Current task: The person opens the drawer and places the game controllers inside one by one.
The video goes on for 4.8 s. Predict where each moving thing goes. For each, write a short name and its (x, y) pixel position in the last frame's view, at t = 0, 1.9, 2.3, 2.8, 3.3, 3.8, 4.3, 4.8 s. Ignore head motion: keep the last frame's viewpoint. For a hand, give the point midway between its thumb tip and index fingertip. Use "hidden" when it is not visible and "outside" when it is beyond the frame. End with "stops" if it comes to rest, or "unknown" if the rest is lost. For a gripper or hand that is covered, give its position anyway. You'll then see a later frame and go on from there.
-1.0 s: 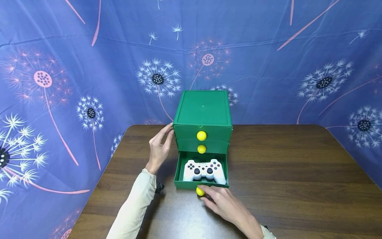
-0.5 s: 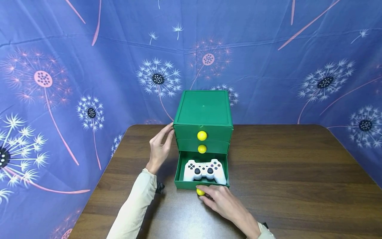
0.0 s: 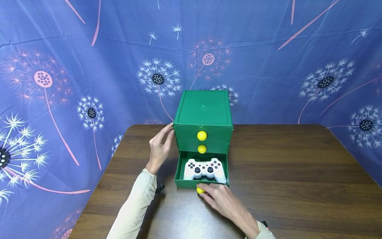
green drawer with yellow knob: (202, 184) (202, 174) (202, 172) (202, 169) (203, 167) (203, 165) (203, 163) (203, 162)
right hand: (202, 193) (203, 181) (203, 178) (203, 176) (203, 173) (203, 171) (203, 170) (203, 168)

